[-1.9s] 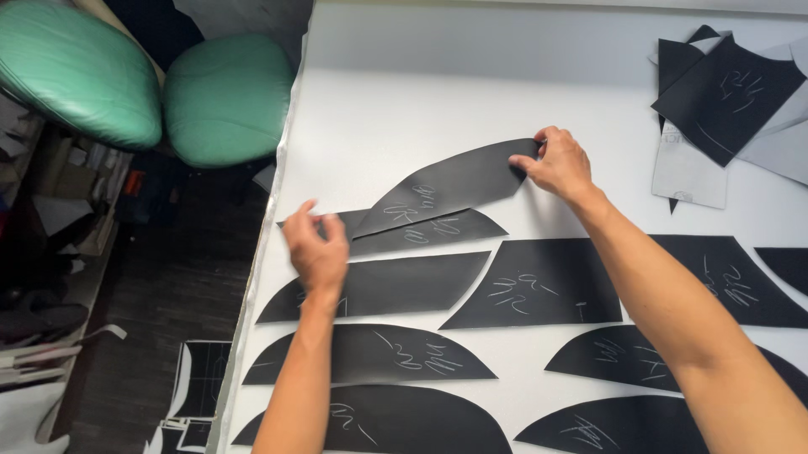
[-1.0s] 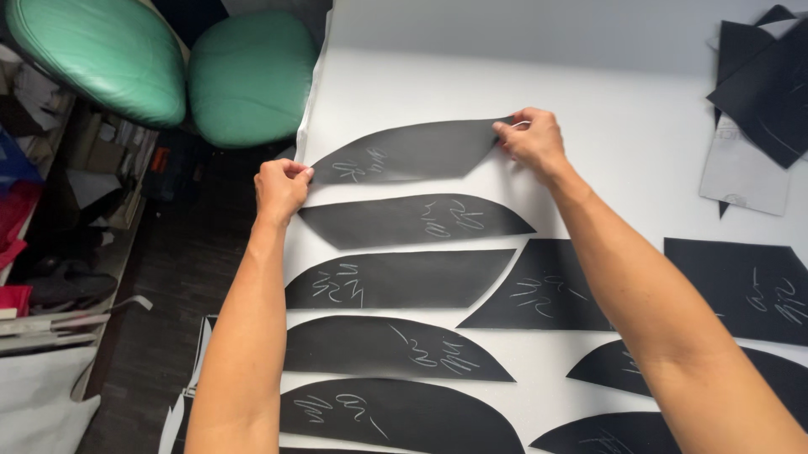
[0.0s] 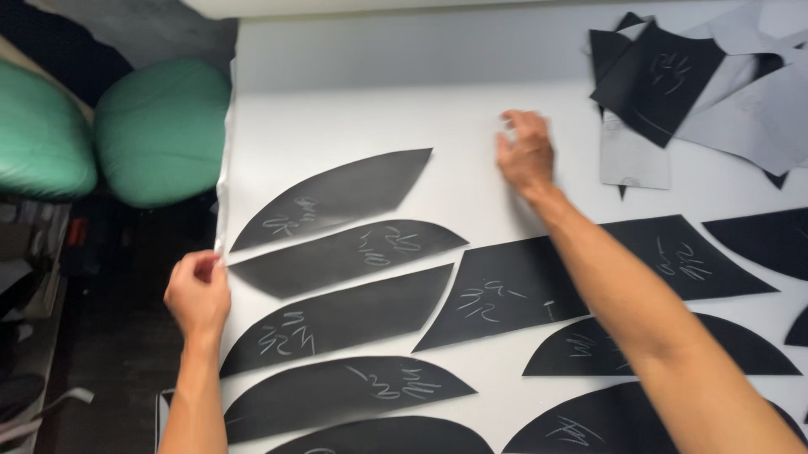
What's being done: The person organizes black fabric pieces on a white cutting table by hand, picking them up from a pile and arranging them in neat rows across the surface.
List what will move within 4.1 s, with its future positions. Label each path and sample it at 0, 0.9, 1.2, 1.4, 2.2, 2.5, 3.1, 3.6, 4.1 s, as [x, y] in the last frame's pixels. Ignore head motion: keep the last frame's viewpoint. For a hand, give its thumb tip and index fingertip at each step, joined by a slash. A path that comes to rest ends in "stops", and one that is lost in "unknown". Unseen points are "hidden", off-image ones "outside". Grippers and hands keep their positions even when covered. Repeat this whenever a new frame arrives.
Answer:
black trapezoid fabric piece: [634, 151] [634, 151] [634, 151] [660, 113] [563, 111] [532, 195] [516, 200] [524, 198] [518, 197]
left hand: [223, 262]/[217, 256] [300, 369]/[293, 364] [376, 374]/[369, 367] [471, 351]/[466, 340] [572, 380]/[569, 370] [538, 353]/[529, 342] [459, 208]/[450, 218] [470, 215]/[462, 227] [467, 214]/[463, 221]

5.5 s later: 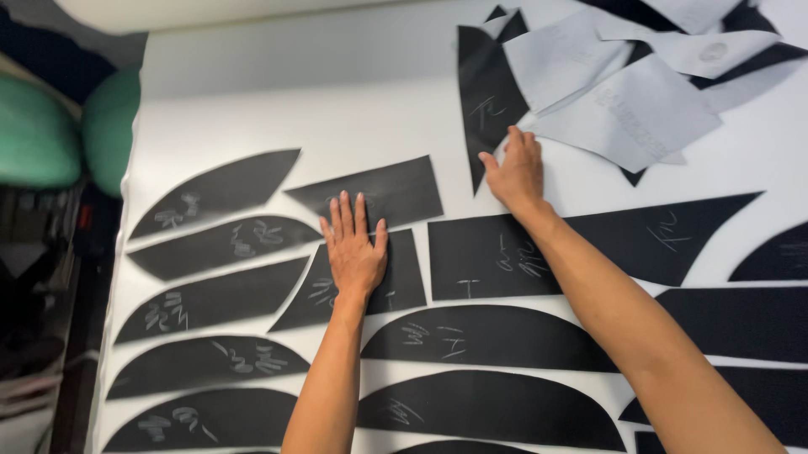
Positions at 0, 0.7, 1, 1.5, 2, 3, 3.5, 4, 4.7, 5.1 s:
long black pointed fabric piece: hidden hidden hidden hidden hidden outside hidden hidden [769, 217] outside
black fin-shaped fabric piece: [631, 116] [631, 116] [652, 110] [679, 106] outside outside stops
left hand: [383, 225]/[358, 195] [380, 201]/[356, 172] [384, 202]/[360, 172] [502, 200]/[491, 171] [649, 184]/[642, 158] [713, 159]/[700, 131] [701, 170]/[688, 140] [728, 158]/[682, 141] [707, 226]/[681, 233] outside
right hand: [484, 157]/[509, 130] [582, 133]/[586, 100] [596, 141]/[595, 120] [641, 143]/[653, 97] outside outside unknown

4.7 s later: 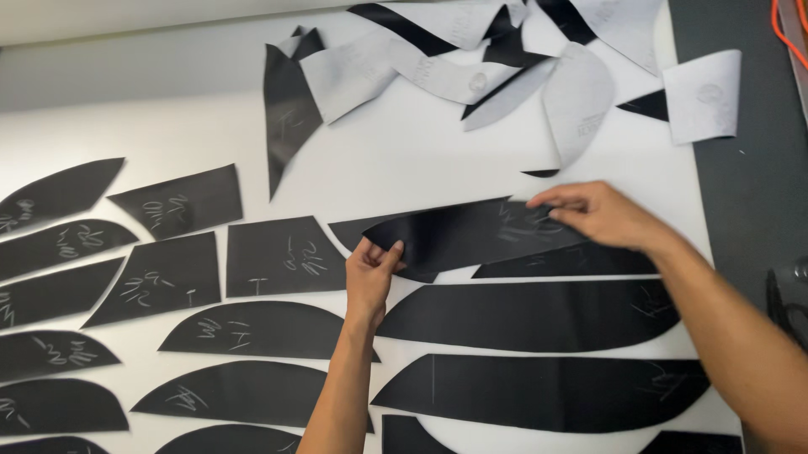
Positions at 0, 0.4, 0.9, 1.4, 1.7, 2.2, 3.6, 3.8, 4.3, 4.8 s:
long black pointed fabric piece: [467, 235] [594, 176] [709, 144] [629, 167] [629, 167] [629, 167] [629, 167] [629, 167] [679, 142] [657, 120]
black fin-shaped fabric piece: [577, 103] [577, 103] [577, 103] [577, 103] [577, 103] [616, 111] [610, 230] [621, 221] [623, 248] [623, 248]
left hand: [402, 243]/[392, 250] [566, 177]/[592, 149] [514, 179]/[519, 178] [368, 269]/[364, 271] [367, 271]/[365, 275] [406, 270]/[408, 267] [565, 242]/[544, 219] [565, 216]/[537, 184] [588, 238]/[564, 187] [585, 326]/[569, 318]
right hand: [555, 217]/[535, 206] [617, 185]/[623, 120] [744, 137]/[747, 131] [607, 183]/[611, 171] [522, 184]/[521, 171] [636, 133]/[627, 138] [658, 241]/[649, 235] [705, 187]/[723, 174] [726, 122]/[727, 107] unknown

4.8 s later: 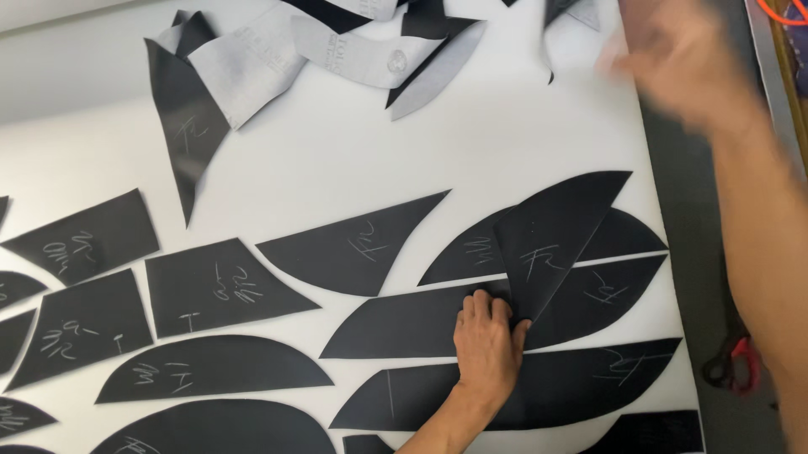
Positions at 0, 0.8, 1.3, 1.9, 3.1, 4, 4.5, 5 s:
long black pointed fabric piece: [589, 68] [541, 29] stops
black fin-shaped fabric piece: [555, 242] [533, 161] [527, 170] [533, 163] [486, 175] stops
long narrow black fabric strip: hidden hidden hidden hidden [349, 196] [258, 232] [264, 229] [280, 227]
left hand: [526, 325]/[508, 318] [438, 217]/[429, 216] [436, 221]/[428, 234] [433, 224]/[425, 232] [332, 230]/[333, 218] [140, 248]/[144, 255] [120, 260]/[126, 253] [136, 251]/[133, 248]

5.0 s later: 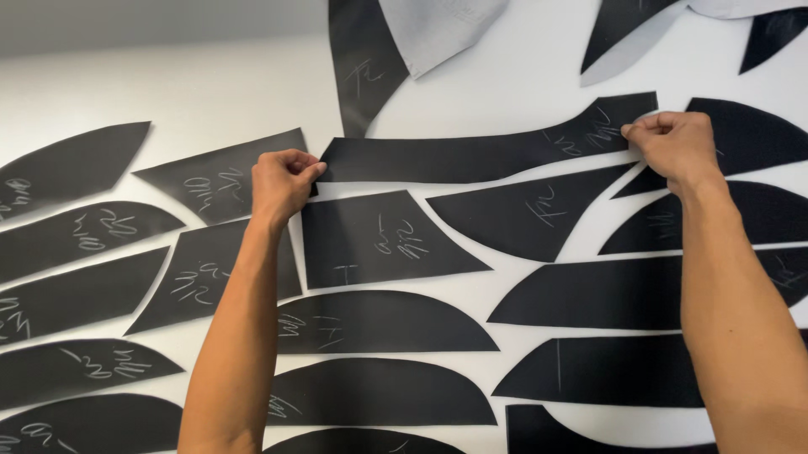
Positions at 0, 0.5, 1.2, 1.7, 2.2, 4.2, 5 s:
long narrow black fabric strip: [492, 155] [466, 162] [482, 152] [513, 154] [490, 134] outside outside
black triangular fabric piece: [366, 66] [366, 66] [366, 66] [365, 65] [321, 36] [607, 94] outside
left hand: [322, 166]/[315, 164] [314, 163]/[312, 166] [323, 166]/[315, 166] [362, 117]/[340, 121] [310, 36]/[304, 66] [597, 150]/[580, 135] outside
right hand: [624, 134]/[629, 138] [619, 134]/[628, 134] [618, 126]/[631, 124] [633, 131]/[648, 131] [635, 103]/[648, 100] unknown

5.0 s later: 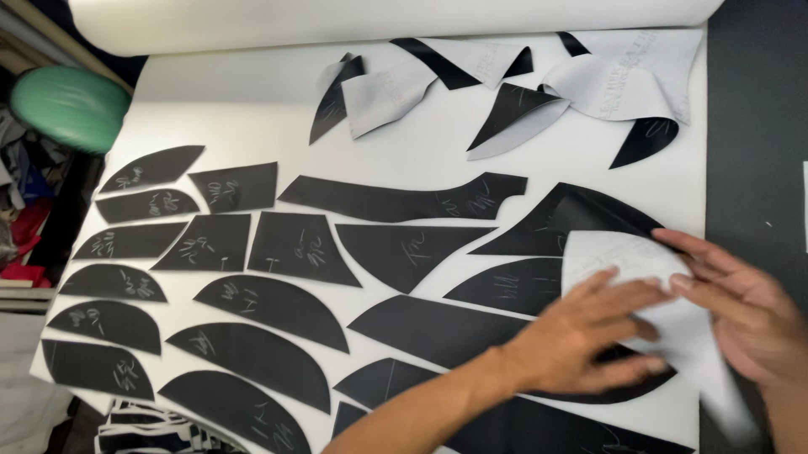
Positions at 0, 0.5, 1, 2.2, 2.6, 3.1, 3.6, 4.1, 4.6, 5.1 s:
long black pointed fabric piece: [619, 98] [619, 98] [619, 98] [619, 98] [619, 98] [619, 98] [619, 98] [710, 79] [578, 215] [566, 200]
black triangular fabric piece: [644, 284] outside stops
black flared trapezoid fabric piece: [385, 98] [387, 93] [454, 112] [363, 227] stops
black curved triangular fabric piece: [515, 117] [515, 117] [515, 117] [515, 117] [520, 144] [553, 262] [515, 247] [542, 243] stops
left hand: [638, 352]/[629, 336] [404, 141]/[399, 121] [452, 98]/[472, 87] [378, 266]/[357, 230] [435, 266]/[439, 246] [522, 295]/[526, 265] [477, 243]/[468, 219] [488, 231]/[466, 196] [475, 198]/[460, 185] [587, 221]/[615, 184]

